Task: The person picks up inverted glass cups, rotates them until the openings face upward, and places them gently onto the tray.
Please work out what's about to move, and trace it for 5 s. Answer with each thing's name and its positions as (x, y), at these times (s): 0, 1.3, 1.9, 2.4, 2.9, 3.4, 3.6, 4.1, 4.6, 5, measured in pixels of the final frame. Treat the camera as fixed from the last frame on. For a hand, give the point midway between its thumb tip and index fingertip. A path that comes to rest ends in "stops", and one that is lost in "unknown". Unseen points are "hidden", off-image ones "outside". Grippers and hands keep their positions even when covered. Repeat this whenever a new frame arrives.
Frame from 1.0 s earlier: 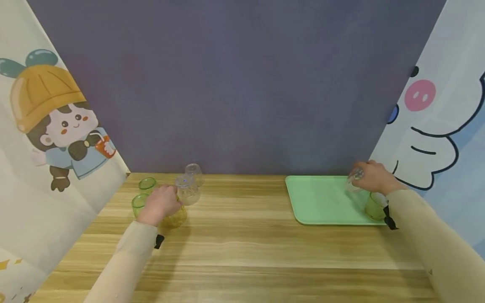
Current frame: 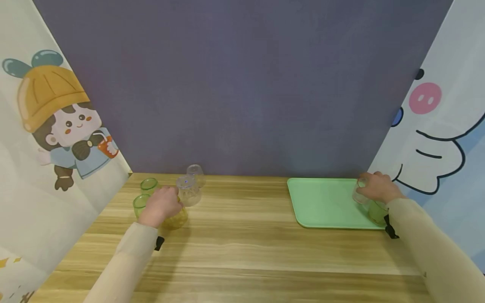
pale pink glass cup: (361, 192) (363, 194) (364, 194) (368, 193) (373, 192) stops
tall yellow glass cup: (177, 215) (177, 215) (177, 214) (178, 215) (181, 214) (186, 211) (190, 210) (199, 207) (207, 205) (212, 203)
left hand: (179, 201) (180, 199) (181, 199) (183, 200) (184, 198) (188, 197) (190, 195) (197, 193) (203, 192) (206, 191)
right hand: (363, 185) (368, 184) (367, 186) (358, 188) (341, 195) (328, 201) (323, 203) (314, 204) (307, 205) (303, 204)

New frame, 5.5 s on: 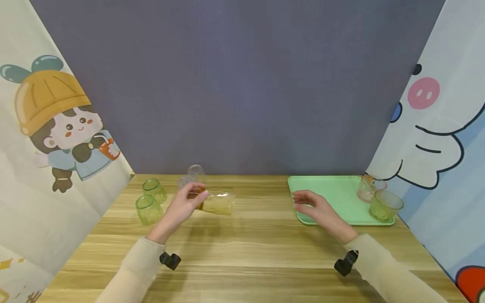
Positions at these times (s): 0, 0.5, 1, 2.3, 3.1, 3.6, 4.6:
tall yellow glass cup: (217, 201) (220, 199) (224, 197) (236, 204) (241, 205) (247, 206) (254, 209)
left hand: (208, 190) (210, 189) (213, 188) (225, 194) (228, 196) (234, 196) (242, 200)
right hand: (296, 201) (292, 197) (289, 196) (283, 197) (278, 201) (275, 201) (273, 201)

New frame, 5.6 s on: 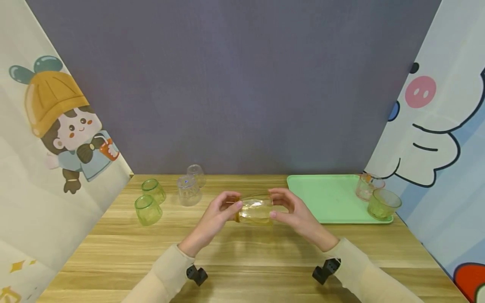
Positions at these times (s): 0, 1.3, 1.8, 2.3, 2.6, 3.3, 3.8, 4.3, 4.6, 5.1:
tall yellow glass cup: (255, 209) (258, 207) (260, 208) (264, 209) (266, 210) (273, 214) (276, 217) (279, 221) (280, 223) (283, 226)
left hand: (243, 201) (244, 199) (243, 201) (241, 201) (239, 200) (229, 194) (226, 192) (222, 189) (220, 186) (214, 185)
right hand: (271, 203) (273, 200) (276, 200) (278, 201) (279, 201) (284, 206) (286, 209) (285, 214) (284, 216) (286, 218)

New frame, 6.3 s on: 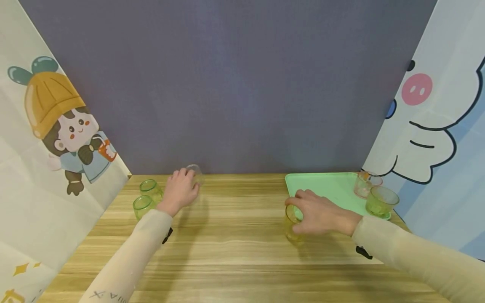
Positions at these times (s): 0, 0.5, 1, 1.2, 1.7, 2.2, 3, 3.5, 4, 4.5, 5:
tall yellow glass cup: (294, 223) (298, 220) (301, 216) (302, 213) (303, 212) (303, 209) (307, 196) (313, 189) (317, 184) (322, 180) (326, 170)
right hand: (293, 218) (297, 214) (300, 209) (301, 207) (302, 205) (303, 202) (307, 190) (313, 182) (317, 178) (321, 174) (326, 164)

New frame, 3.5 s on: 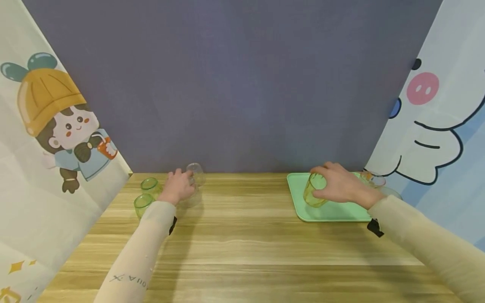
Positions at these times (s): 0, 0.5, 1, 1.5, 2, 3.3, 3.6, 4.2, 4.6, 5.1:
tall yellow glass cup: (315, 189) (319, 185) (324, 180) (332, 168) (335, 167) (338, 159) (339, 159) (341, 179) (339, 186) (339, 183)
right hand: (316, 182) (320, 178) (324, 173) (329, 164) (334, 163) (335, 157) (336, 157) (342, 169) (344, 175) (345, 173)

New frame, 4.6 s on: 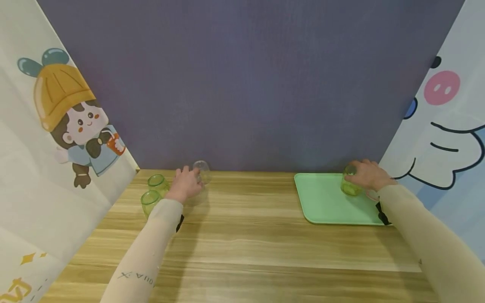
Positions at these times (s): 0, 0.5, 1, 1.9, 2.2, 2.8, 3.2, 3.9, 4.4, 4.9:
tall yellow glass cup: (351, 181) (350, 179) (351, 168) (359, 171) stops
clear ribbed glass cup: (196, 195) (196, 195) (196, 195) (199, 193) (199, 194) (200, 194) (203, 194) (209, 189) (216, 187) (223, 185)
left hand: (202, 177) (202, 176) (205, 173) (205, 174) (204, 176) (203, 178) (204, 177) (210, 177) (215, 177) (221, 178)
right hand: (352, 171) (353, 169) (350, 163) (327, 175) (321, 182) (312, 187) (309, 190) (304, 193) (301, 193) (298, 194)

